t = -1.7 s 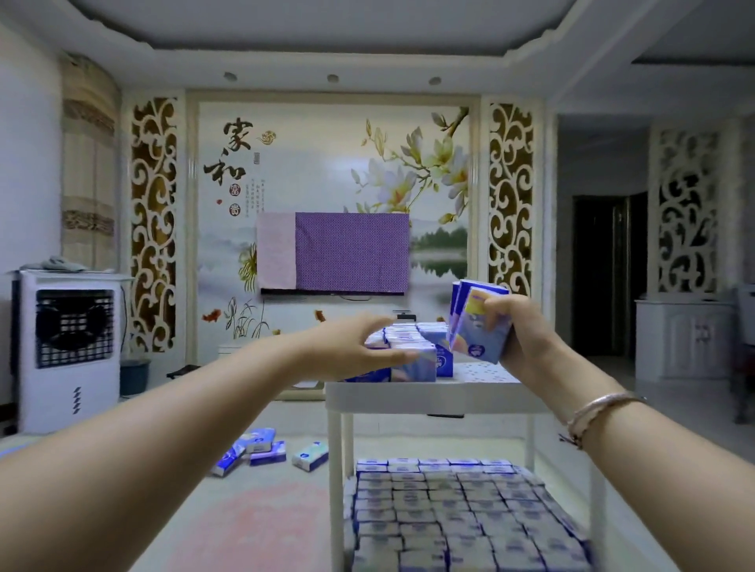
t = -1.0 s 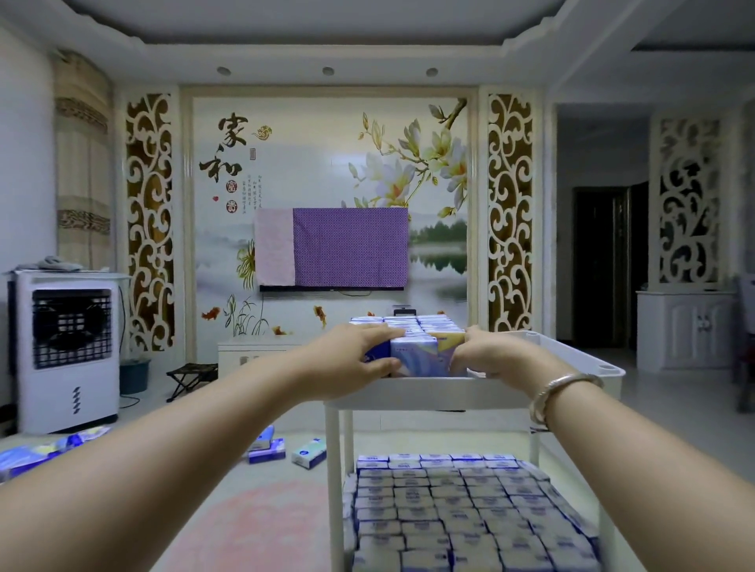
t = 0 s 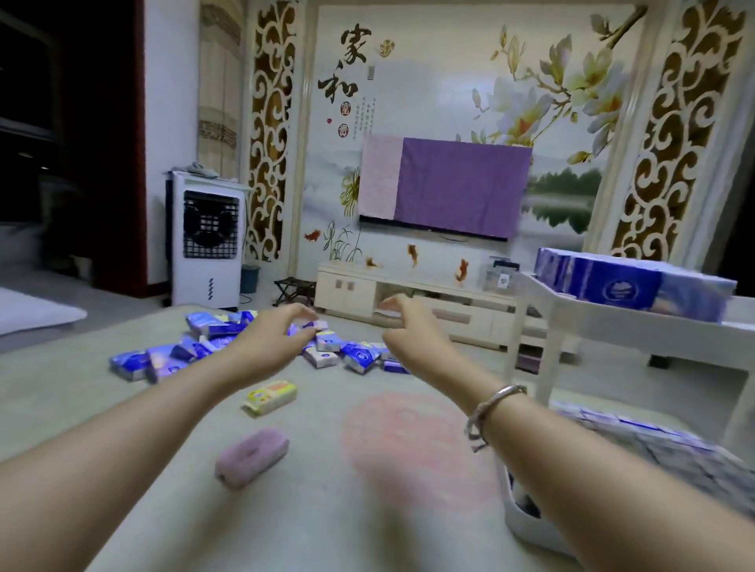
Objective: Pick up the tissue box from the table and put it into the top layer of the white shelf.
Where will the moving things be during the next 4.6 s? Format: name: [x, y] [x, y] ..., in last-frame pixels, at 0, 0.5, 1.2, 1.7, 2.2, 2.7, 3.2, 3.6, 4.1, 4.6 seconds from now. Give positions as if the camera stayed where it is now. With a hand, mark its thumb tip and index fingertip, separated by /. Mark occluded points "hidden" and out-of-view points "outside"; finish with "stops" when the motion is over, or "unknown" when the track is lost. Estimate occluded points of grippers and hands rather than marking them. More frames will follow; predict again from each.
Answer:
bunch of blue and mint tissue packs: [383, 359] [383, 359] [392, 383] [388, 443] [395, 448] [394, 429] [390, 406] [444, 299] outside outside
left hand: [314, 327]/[321, 318] [364, 358]/[371, 338] [391, 387]/[387, 369] [375, 446]/[366, 428] [393, 470]/[371, 399] [403, 414]/[388, 407] [405, 386]/[406, 400] [433, 262]/[469, 297] [698, 146]/[696, 175] [676, 262]/[645, 286]
right hand: [393, 331]/[378, 302] [404, 368]/[411, 350] [403, 382]/[397, 391] [399, 471]/[393, 426] [407, 477]/[425, 422] [407, 467]/[416, 402] [384, 442]/[403, 396] [430, 328]/[460, 287] outside outside

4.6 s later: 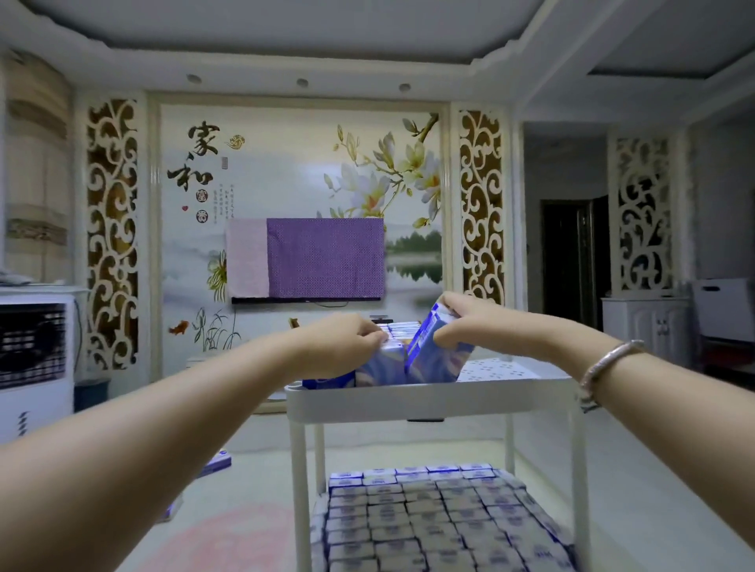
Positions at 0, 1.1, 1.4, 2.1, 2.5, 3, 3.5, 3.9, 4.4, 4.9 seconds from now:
bunch of blue and mint tissue packs: [436, 346] [433, 361] stops
bunch of blue tissue packs: [173, 485] [173, 485] [173, 485] [169, 499] [155, 513] outside outside outside [146, 560] [112, 499]
left hand: [382, 332]/[373, 354] [63, 427]/[106, 420] outside [158, 512]/[156, 493] [139, 521]/[137, 490] outside outside outside [144, 554]/outside [103, 474]/[175, 500]
right hand: [440, 342]/[440, 329] [129, 378]/[134, 353] [102, 490]/[109, 474] [174, 471]/[176, 458] [177, 513]/[174, 506] outside/[179, 571] outside outside/[204, 554] [180, 549]/[191, 529] [92, 553]/[121, 466]

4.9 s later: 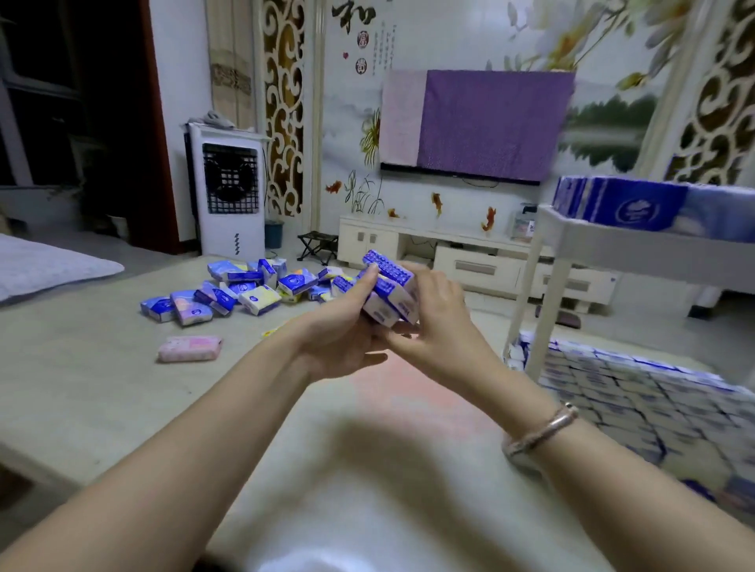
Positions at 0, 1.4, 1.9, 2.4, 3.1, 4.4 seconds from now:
bunch of blue tissue packs: [386, 289] outside outside outside stops
left hand: [380, 267]/[424, 306] [741, 189]/[703, 205] [753, 198]/[711, 221] [732, 109]/[717, 129] [208, 272]/[226, 268] [202, 297]/[208, 275]
right hand: [379, 322]/[391, 265] [752, 227]/[739, 190] [742, 249]/[735, 243] outside [319, 261]/[307, 252] [257, 309]/[253, 293]

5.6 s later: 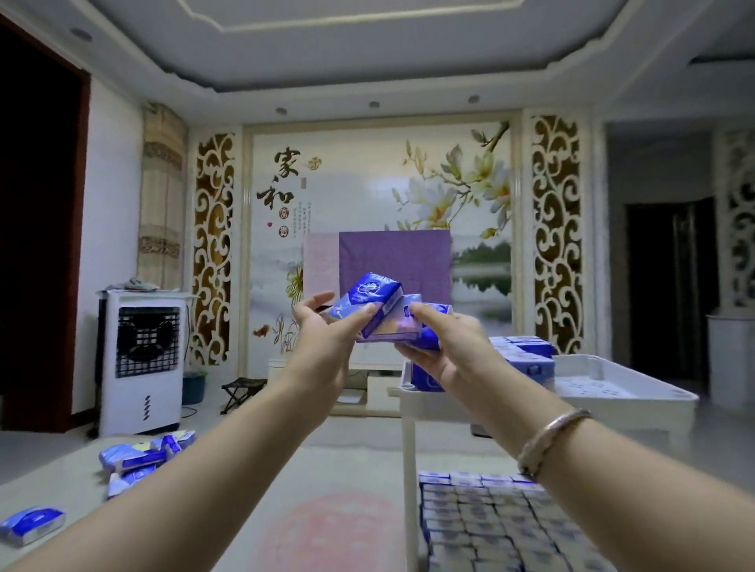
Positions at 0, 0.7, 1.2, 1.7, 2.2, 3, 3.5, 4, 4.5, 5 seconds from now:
bunch of blue and lilac tissue packs: [386, 313] [542, 300] [546, 295] [579, 340] [569, 369] stops
bunch of dark blue and white tissue packs: hidden hidden hidden hidden hidden hidden [121, 482] [121, 482] [101, 493] [107, 510]
left hand: [371, 304]/[339, 290] [562, 322]/[550, 291] [572, 305]/[541, 283] [521, 341]/[510, 363] [520, 350]/[502, 375] [442, 294]/[457, 302] [90, 524]/[118, 512] [71, 505]/[33, 493] [77, 512]/[43, 498] [98, 505]/[97, 475]
right hand: [403, 309]/[407, 311] [554, 243]/[529, 276] [540, 295]/[534, 300] [566, 331]/[577, 318] [561, 374]/[551, 364] [520, 323]/[486, 292] [217, 446]/[196, 436] [172, 494]/[158, 479] [127, 494]/[134, 448] [128, 517]/[125, 505]

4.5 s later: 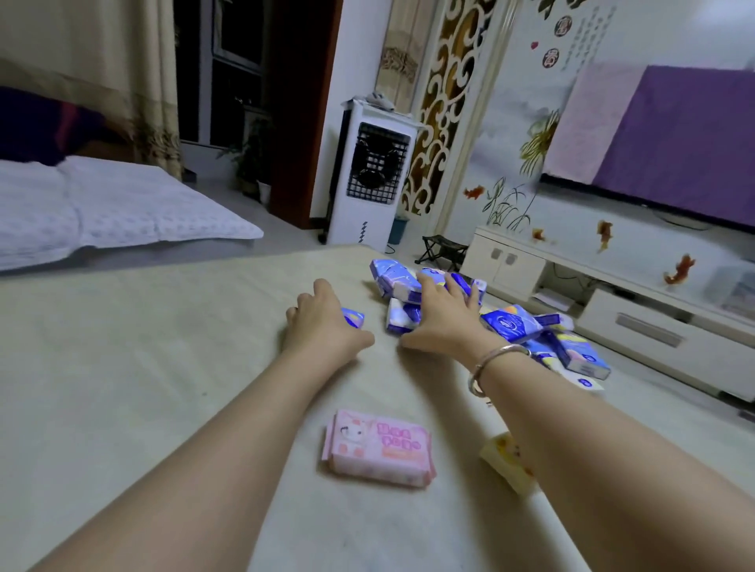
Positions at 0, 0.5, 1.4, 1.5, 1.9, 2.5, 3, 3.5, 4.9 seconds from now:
bunch of dark blue and white tissue packs: [383, 316] [407, 354] [474, 338] [529, 316] hidden hidden hidden hidden hidden
left hand: [362, 330]/[328, 293] [397, 342]/[394, 295] [466, 375]/[471, 296] [522, 357]/[536, 270] unknown
right hand: [409, 333]/[419, 274] [436, 381]/[432, 360] [477, 381]/[463, 314] [542, 369]/[516, 292] unknown

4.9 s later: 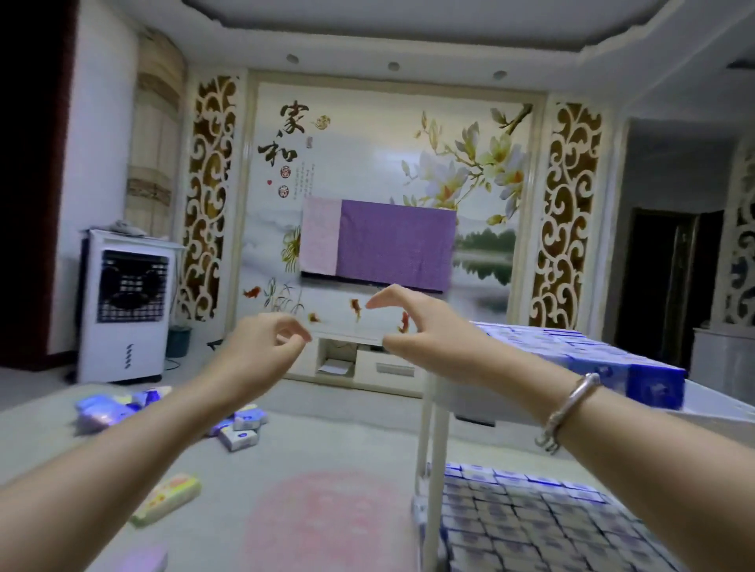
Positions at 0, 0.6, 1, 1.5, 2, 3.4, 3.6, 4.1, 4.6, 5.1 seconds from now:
bunch of blue and cream tissue packs: [242, 428] [242, 428] [242, 428] [215, 438] [149, 442] [424, 251] [550, 248] [636, 341] [608, 348] [617, 345]
left hand: [298, 336]/[316, 342] [91, 462]/[104, 456] [167, 445]/[178, 429] [190, 423]/[182, 436] [123, 425]/[131, 421] [412, 246]/[433, 260] [535, 234]/[559, 269] [619, 346]/[606, 350] [618, 348]/[607, 349] [593, 304]/[590, 317]
right hand: [385, 333]/[362, 298] [205, 446]/[203, 432] [217, 443]/[251, 403] [193, 447]/[195, 425] [168, 413]/[147, 410] [429, 287]/[434, 223] [549, 272]/[566, 230] [629, 359]/[632, 342] [608, 371]/[617, 380] [649, 326]/[636, 318]

